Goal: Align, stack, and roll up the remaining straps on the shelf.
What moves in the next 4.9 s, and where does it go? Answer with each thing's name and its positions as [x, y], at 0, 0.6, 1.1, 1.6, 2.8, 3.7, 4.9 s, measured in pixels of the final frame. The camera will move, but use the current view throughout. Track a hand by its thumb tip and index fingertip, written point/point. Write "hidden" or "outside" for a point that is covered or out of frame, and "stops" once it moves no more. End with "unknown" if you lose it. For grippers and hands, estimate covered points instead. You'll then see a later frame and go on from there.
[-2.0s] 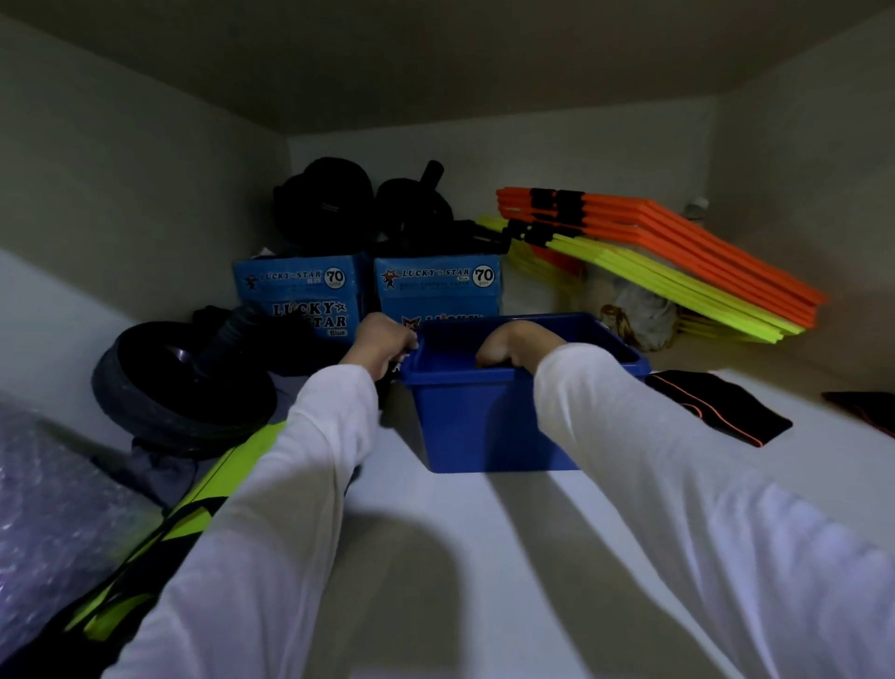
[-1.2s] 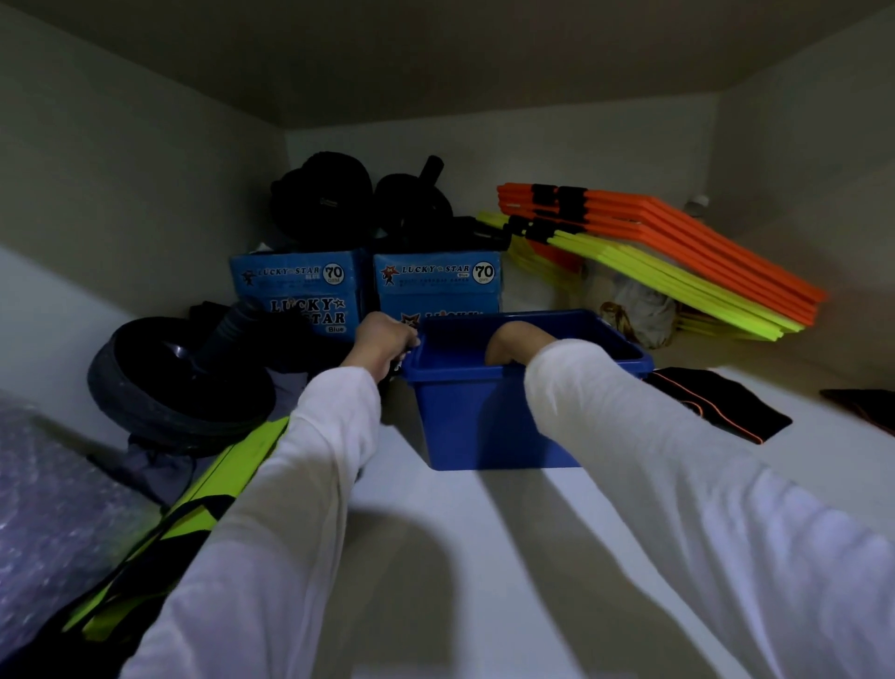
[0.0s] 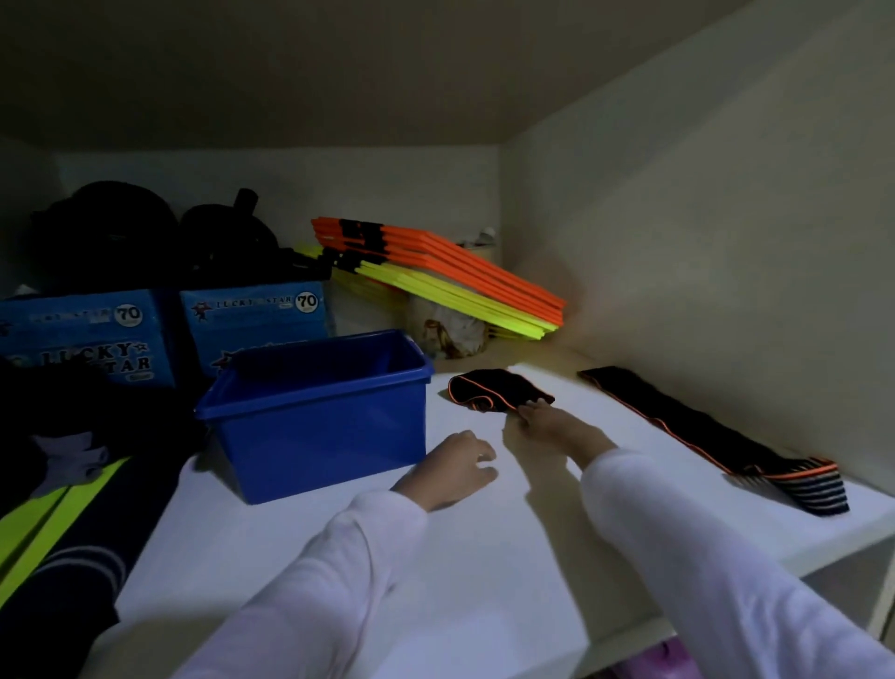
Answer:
black strap with orange edges: [498, 389] [515, 433] [550, 481] [581, 489] [398, 558] [375, 557] [413, 597]
left hand: [496, 466]/[494, 450] [494, 471]/[493, 461] [520, 488]/[502, 465] [527, 477]/[505, 463] [285, 528]/[266, 522] [333, 516]/[301, 528] [630, 478]/[624, 470]
right hand: [523, 417]/[519, 408] [537, 456]/[546, 458] [557, 538]/[556, 515] [583, 422]/[584, 447] [509, 447]/[531, 451] [460, 476]/[483, 461] [740, 462]/[755, 453]

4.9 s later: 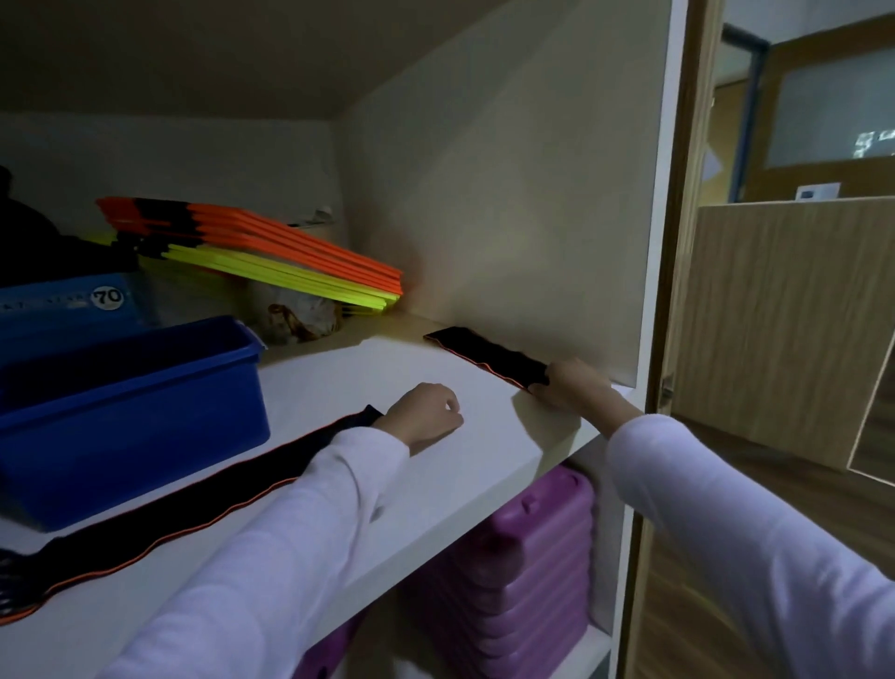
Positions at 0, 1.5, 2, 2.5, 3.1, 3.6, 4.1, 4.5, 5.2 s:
black strap with orange edges: [515, 365] [426, 477] [369, 511] [291, 550] [254, 527] [237, 560] [264, 566] [274, 558] [226, 478]
left hand: [456, 412]/[454, 408] [400, 491]/[422, 466] [325, 566]/[340, 526] [142, 636]/[123, 595] outside/[1, 618] outside [19, 677]/outside outside [10, 549]/outside
right hand: [534, 382]/[547, 374] [484, 397]/[500, 388] [461, 437]/[468, 407] [413, 473]/[435, 433] [413, 426]/[418, 426] [418, 430]/[412, 423] [432, 461]/[417, 449] [426, 469]/[427, 449] [383, 406]/[382, 393]

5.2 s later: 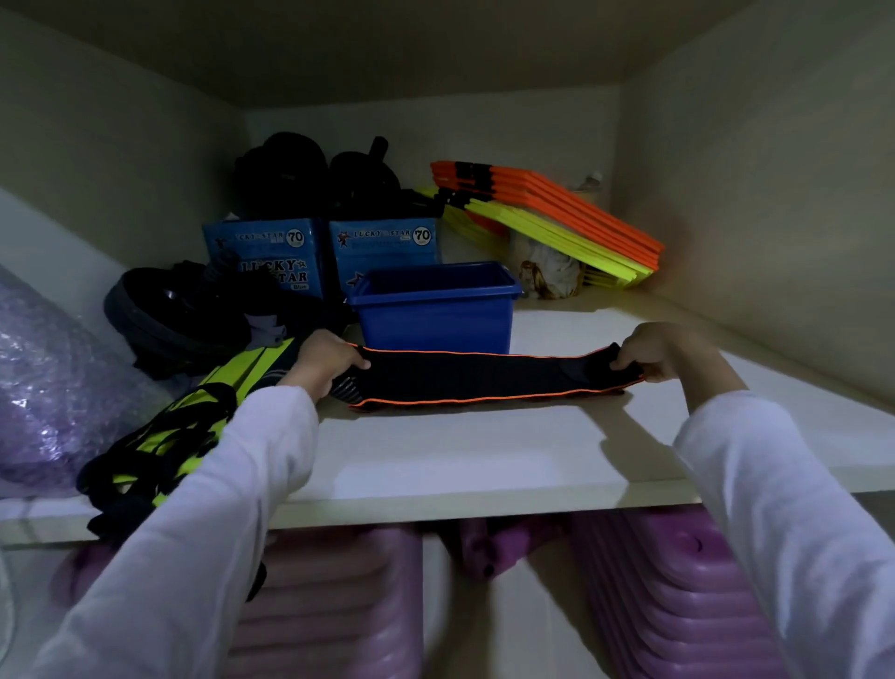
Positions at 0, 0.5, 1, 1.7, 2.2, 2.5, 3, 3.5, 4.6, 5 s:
black strap with orange edges: [482, 400] [482, 400] [483, 386] [497, 379] [625, 369] [650, 361] [678, 361] [630, 348] [631, 360] [626, 358]
black strap with orange edges: [482, 377] [483, 380] [481, 386] [494, 386] [608, 378] [632, 375] [666, 381] [629, 375] [603, 364] [602, 363]
left hand: [369, 372]/[362, 363] [373, 371]/[337, 337] [379, 384]/[351, 341] [430, 380]/[434, 388] [543, 368]/[536, 371] [592, 375]/[564, 370] [618, 364]/[612, 353] [600, 342]/[588, 347] [607, 416]/[598, 403] [609, 432]/[604, 408]
right hand: [615, 366]/[615, 355] [606, 369]/[615, 364] [603, 373]/[612, 369] [605, 376]/[613, 379] [738, 400]/[756, 408] [770, 408]/[785, 418] [788, 422]/[809, 434] [674, 404]/[713, 414] [619, 415]/[620, 407] [628, 426]/[619, 405]

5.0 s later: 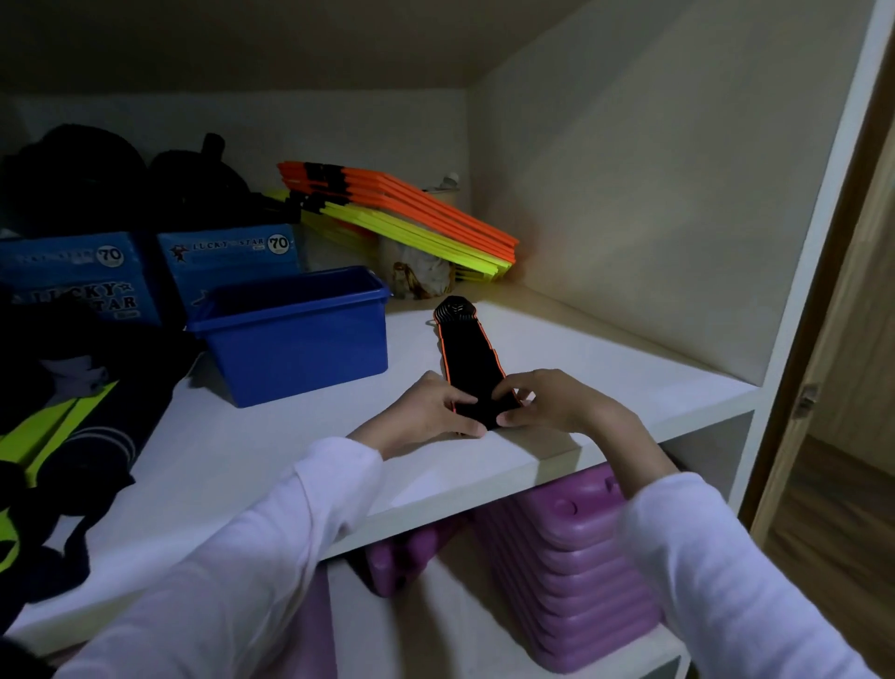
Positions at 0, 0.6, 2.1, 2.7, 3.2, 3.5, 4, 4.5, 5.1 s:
left hand: [483, 425]/[479, 402] [455, 371]/[469, 361] [461, 403]/[466, 391] [455, 393]/[450, 399] [451, 392]/[444, 400] [452, 387]/[442, 388] [456, 356]/[463, 366] [478, 326]/[463, 367] [472, 365]/[472, 358]
right hand: [498, 417]/[490, 397] [512, 367]/[499, 354] [493, 397]/[486, 394] [487, 392]/[490, 396] [487, 394]/[499, 390] [496, 385]/[474, 384] [472, 423]/[472, 389] stops

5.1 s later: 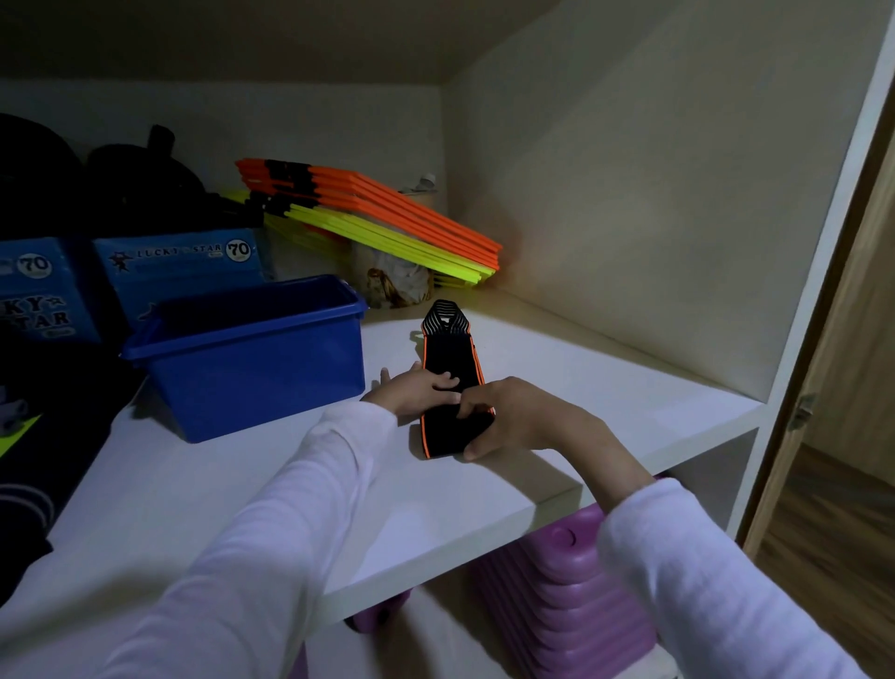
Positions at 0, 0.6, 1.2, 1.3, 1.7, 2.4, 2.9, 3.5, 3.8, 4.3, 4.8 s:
left hand: [458, 384]/[458, 375] [458, 419]/[463, 402] [444, 413]/[445, 403] [443, 408]/[445, 404] [446, 405]/[444, 405] [445, 401]/[427, 397] [449, 399]/[444, 392] [441, 411]/[429, 418] [442, 399]/[435, 413] [437, 394]/[420, 418] [438, 390]/[425, 392]
right hand: [461, 453]/[459, 420] [461, 442]/[459, 424] [457, 396]/[467, 409] [457, 389]/[474, 404] [462, 394]/[475, 402] [462, 391]/[494, 395] [459, 399]/[456, 391] [468, 408]/[461, 402] [467, 398]/[476, 407] [464, 388]/[494, 408] [471, 389]/[460, 385]

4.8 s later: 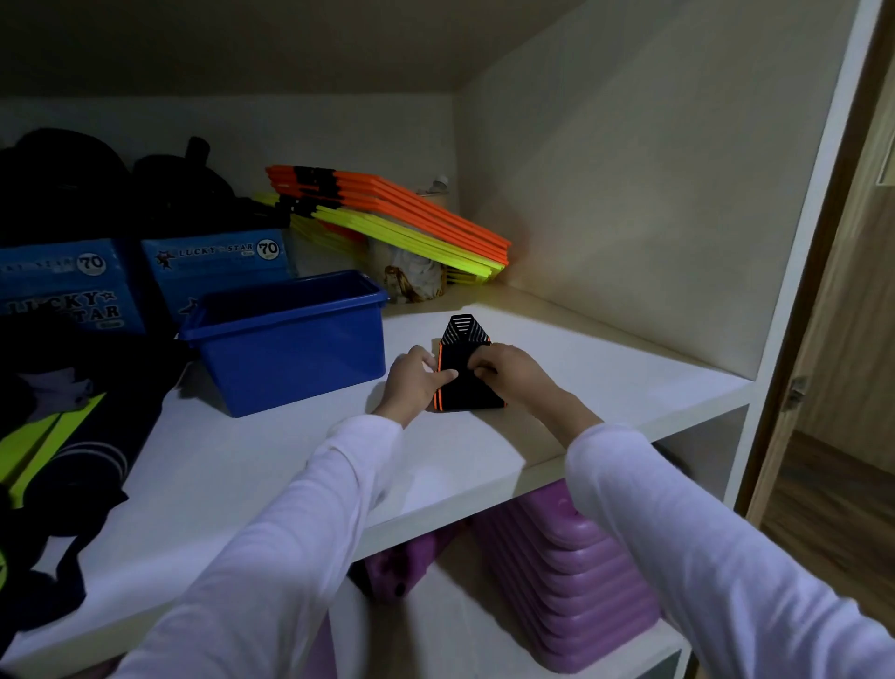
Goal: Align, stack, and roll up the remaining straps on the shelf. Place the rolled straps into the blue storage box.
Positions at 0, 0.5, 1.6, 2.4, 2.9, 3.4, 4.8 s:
black strap with orange edges: [466, 368] [460, 367] [462, 376] [462, 374] [464, 371] [467, 384] [330, 299]
left hand: [452, 370]/[441, 372] [463, 401]/[458, 371] [446, 364]/[446, 380] [443, 365]/[437, 363] [455, 400]/[454, 358] [452, 393]/[450, 396] [198, 290]/[194, 298]
right hand: [482, 369]/[473, 366] [473, 397]/[465, 369] [471, 362]/[500, 381] [475, 363]/[498, 367] [470, 404]/[470, 368] [472, 390]/[484, 389] [309, 295]/[337, 287]

